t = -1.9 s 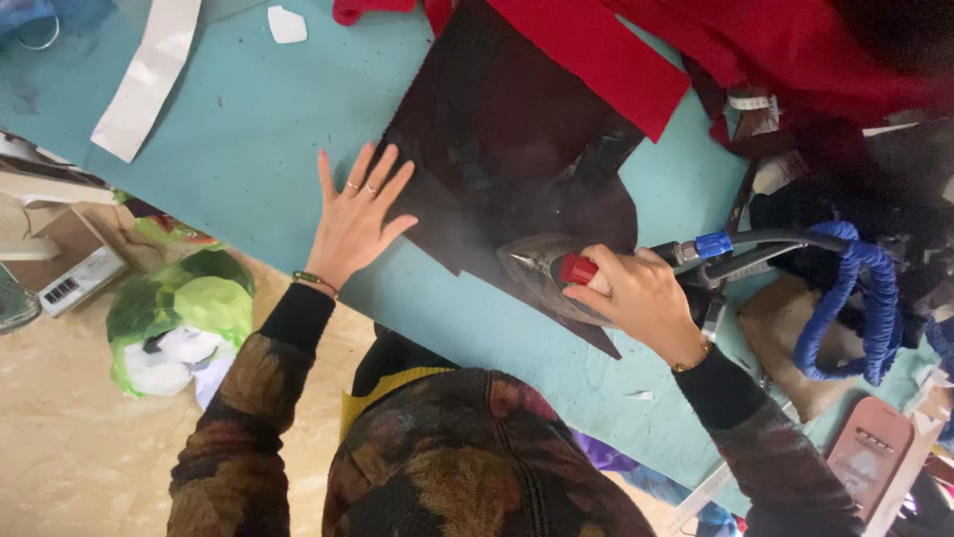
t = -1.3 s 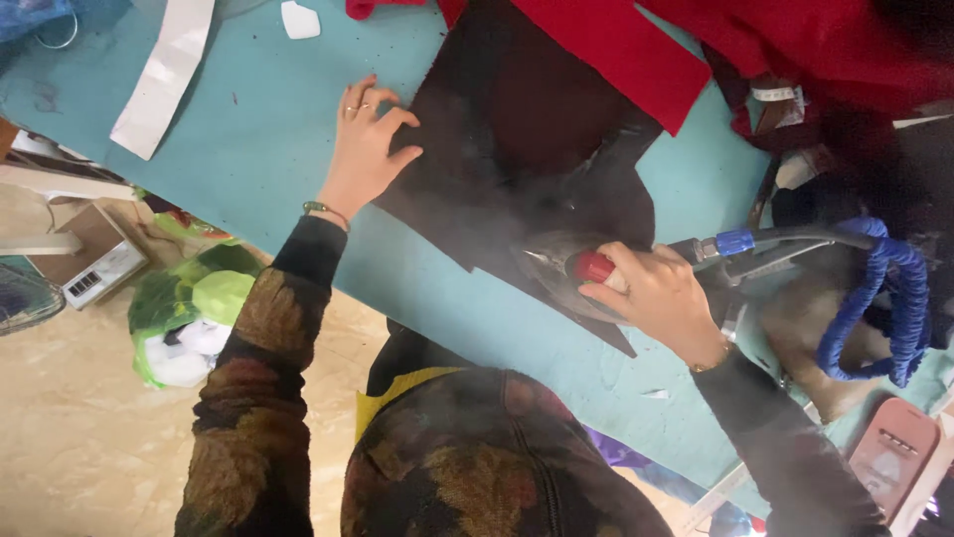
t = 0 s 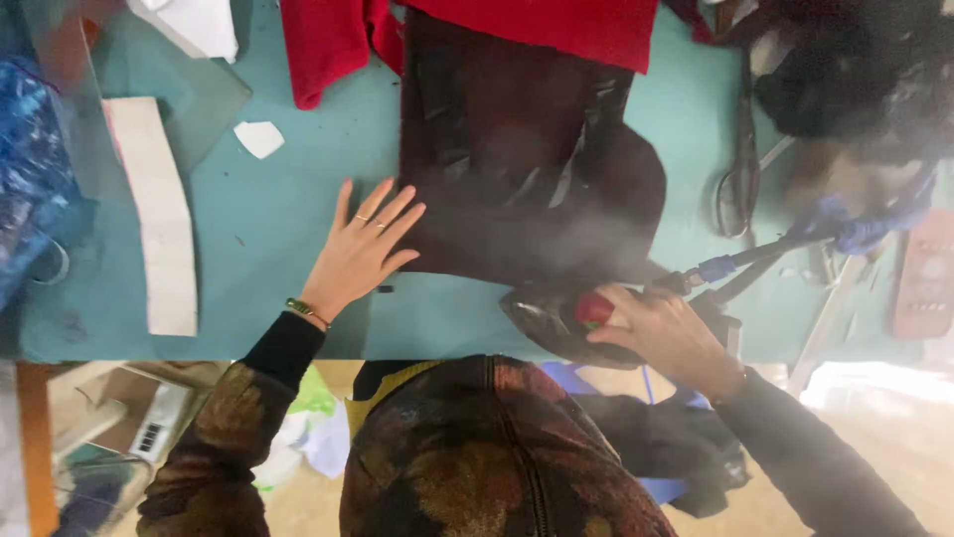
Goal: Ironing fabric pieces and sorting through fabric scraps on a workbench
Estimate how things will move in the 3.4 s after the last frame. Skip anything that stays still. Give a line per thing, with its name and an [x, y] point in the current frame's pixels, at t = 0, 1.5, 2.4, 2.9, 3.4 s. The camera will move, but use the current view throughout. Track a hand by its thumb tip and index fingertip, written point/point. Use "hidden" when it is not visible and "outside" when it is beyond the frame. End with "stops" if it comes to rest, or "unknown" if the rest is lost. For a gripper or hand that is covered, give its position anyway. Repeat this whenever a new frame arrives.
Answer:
steam iron with red handle: [593, 316] [457, 233] [469, 240] [495, 251] [599, 263]
left hand: [421, 253]/[428, 207] [361, 193]/[360, 166] [364, 199]/[359, 168] [366, 199]/[365, 170] [373, 198]/[375, 177]
right hand: [591, 342]/[599, 296] [426, 236]/[463, 226] [437, 250]/[477, 231] [462, 269]/[500, 249] [574, 292]/[602, 261]

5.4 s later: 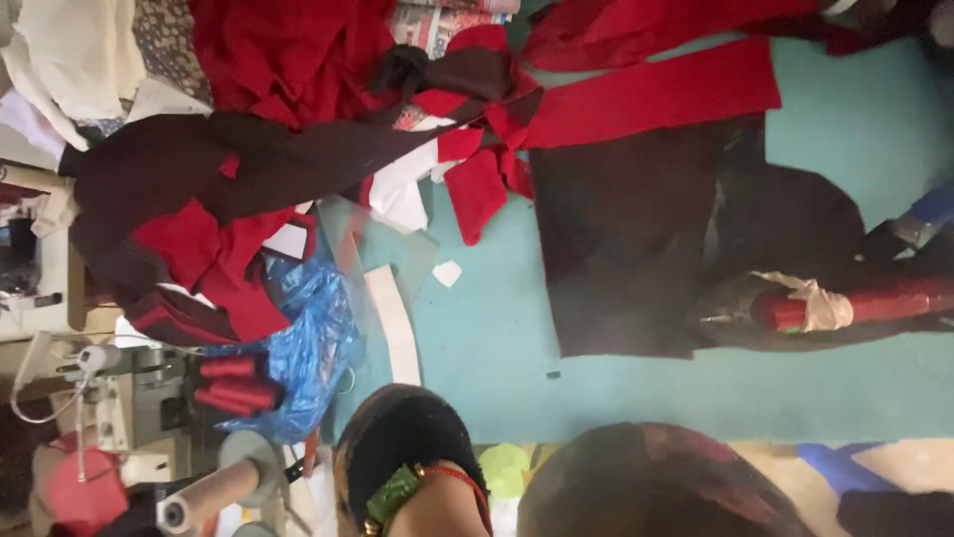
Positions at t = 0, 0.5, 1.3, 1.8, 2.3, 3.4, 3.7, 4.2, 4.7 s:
black interfacing strip: [707, 239] [707, 239] [707, 239] [711, 220] [711, 242] [730, 242] [689, 251] [710, 238] [710, 238]

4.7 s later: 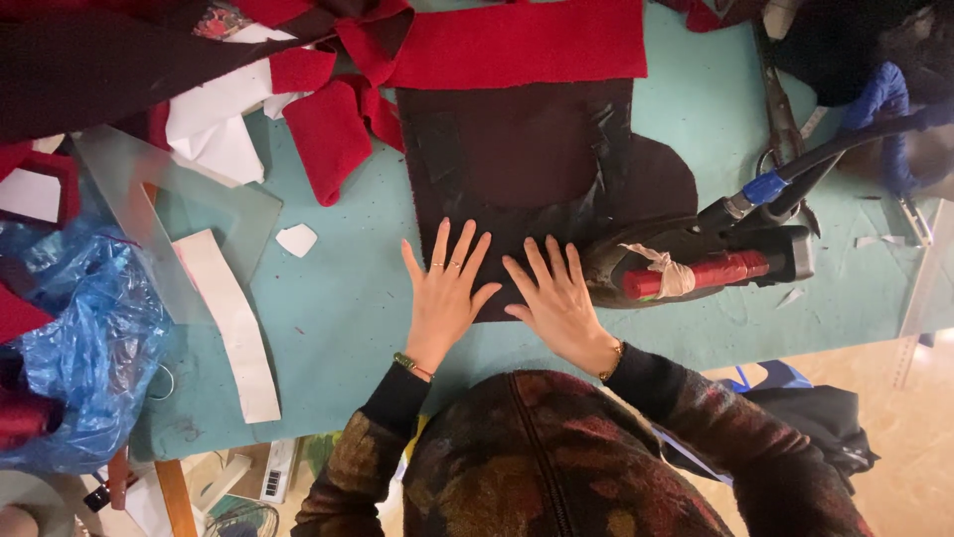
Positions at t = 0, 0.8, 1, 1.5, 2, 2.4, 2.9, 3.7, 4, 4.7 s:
small red fabric scrap: [328, 137] [328, 137] [328, 137] [328, 137] [309, 124] [281, 154] stops
left hand: [502, 281]/[490, 234] [531, 275]/[524, 227] [515, 269]/[505, 221] [482, 210]/[460, 164] [367, 148]/[329, 114] [441, 184]/[432, 176] [468, 208]/[443, 167] [481, 231]/[475, 216] [451, 231]/[434, 238] [454, 221]/[444, 228]
right hand: [507, 307]/[506, 257] [655, 121]/[643, 102] [627, 114]/[616, 101] [602, 117]/[602, 103] [600, 115]/[601, 105] [600, 111]/[602, 109] [597, 102]/[599, 103] [617, 97]/[603, 98] [615, 180]/[621, 182] [610, 193]/[618, 196]

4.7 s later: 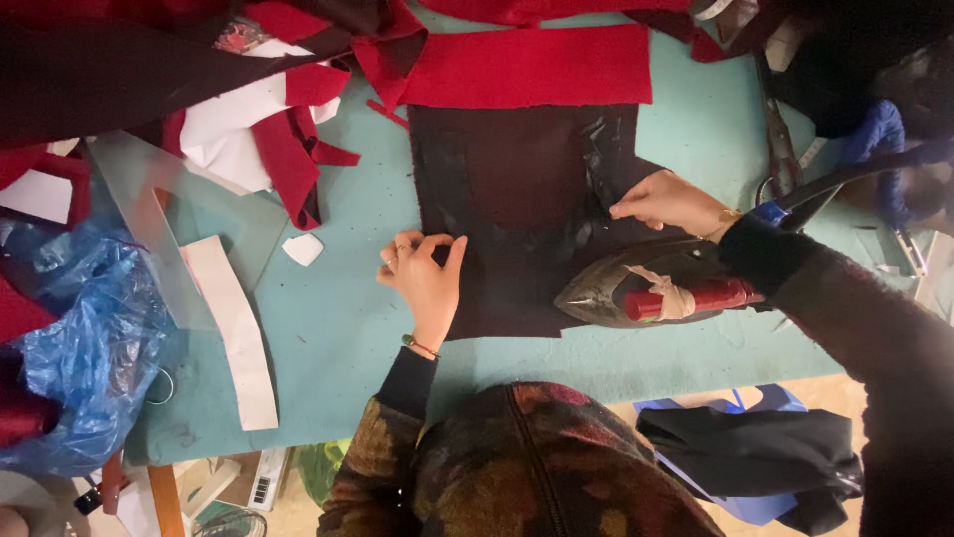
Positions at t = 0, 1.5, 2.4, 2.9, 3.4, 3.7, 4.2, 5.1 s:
black interfacing strip: [590, 218] [597, 191] [603, 189] [513, 243] [537, 236] [529, 239] [573, 207] [573, 207]
left hand: [459, 235]/[449, 241] [597, 269]/[607, 220] [593, 269]/[609, 221] [449, 162]/[444, 133] [437, 152]/[428, 140] [426, 150]/[422, 136] [422, 154]/[408, 128] [556, 289]/[558, 232]
right hand: [612, 213]/[619, 216] [620, 129]/[626, 131] [639, 116]/[639, 122] [556, 244]/[549, 206] [462, 299]/[464, 253] [462, 298]/[463, 257] [469, 306]/[463, 275] [625, 234]/[620, 214]

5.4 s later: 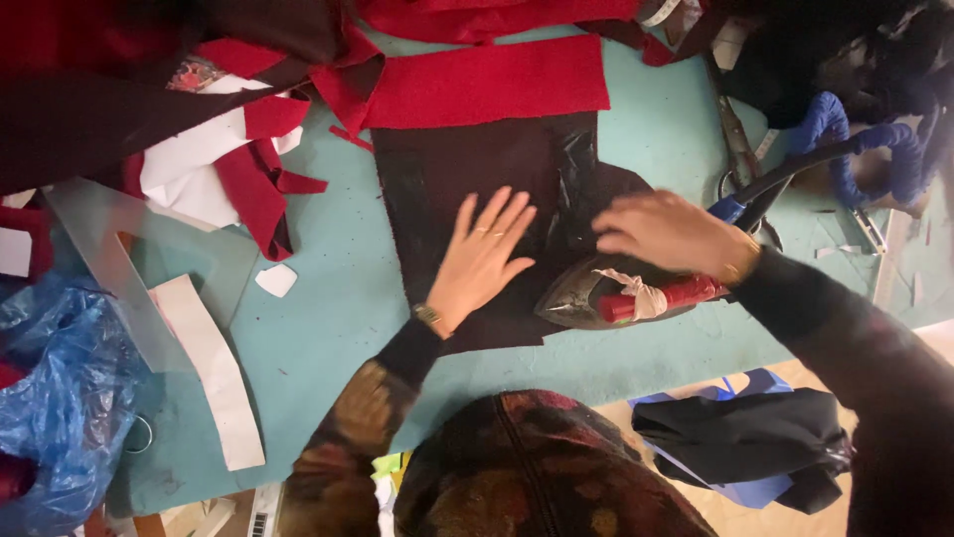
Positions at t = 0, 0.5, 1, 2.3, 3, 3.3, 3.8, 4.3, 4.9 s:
steam iron with red handle: [641, 289] [628, 298] [508, 293] [493, 268] [491, 268] [493, 268] [491, 269] [500, 281] [603, 320]
left hand: [532, 262]/[531, 209] [433, 290]/[427, 246] [395, 250]/[397, 212] [375, 196]/[380, 161] [370, 197]/[369, 159] [391, 222]/[408, 192] [390, 218]/[407, 190] [391, 218]/[408, 189] [442, 219]/[456, 185]
right hand: [596, 251]/[598, 236] [626, 346]/[612, 291] [493, 313]/[492, 252] [468, 280]/[487, 245] [466, 284]/[484, 245] [466, 284]/[483, 246] [463, 285]/[481, 246] [469, 305]/[488, 263] [568, 347]/[583, 298]

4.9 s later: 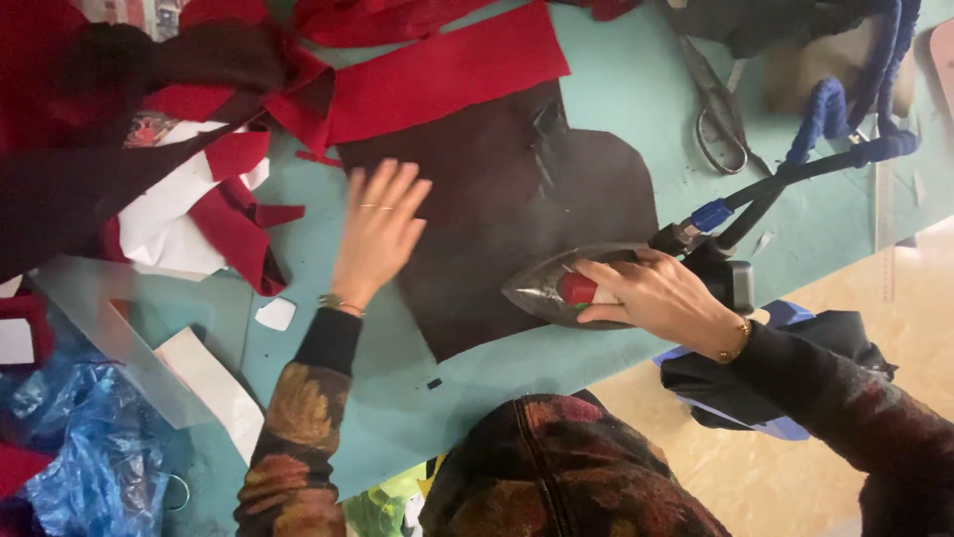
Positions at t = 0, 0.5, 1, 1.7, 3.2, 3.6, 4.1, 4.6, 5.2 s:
steam iron with red handle: [605, 286] [615, 230] [606, 203] [606, 180] [603, 190] [602, 180] [603, 179] [601, 175] [596, 160]
black interfacing strip: [546, 172] [546, 172] [546, 172] [546, 172] [546, 172] [546, 172] [546, 106] [546, 101] [545, 95]
left hand: [427, 220]/[433, 184] [528, 177]/[549, 153] [526, 158]/[555, 135] [520, 136]/[551, 104] [518, 130]/[550, 96] [539, 103]/[540, 83] [549, 112]/[543, 101] [549, 101]/[560, 73] [535, 87]/[547, 61]
right hand: [577, 320]/[582, 269] [586, 259]/[596, 204] [579, 231]/[588, 174] [580, 190]/[607, 167] [597, 168]/[620, 161] [594, 154]/[618, 148] [593, 154]/[618, 144] [589, 150]/[614, 143] [585, 135]/[613, 132]

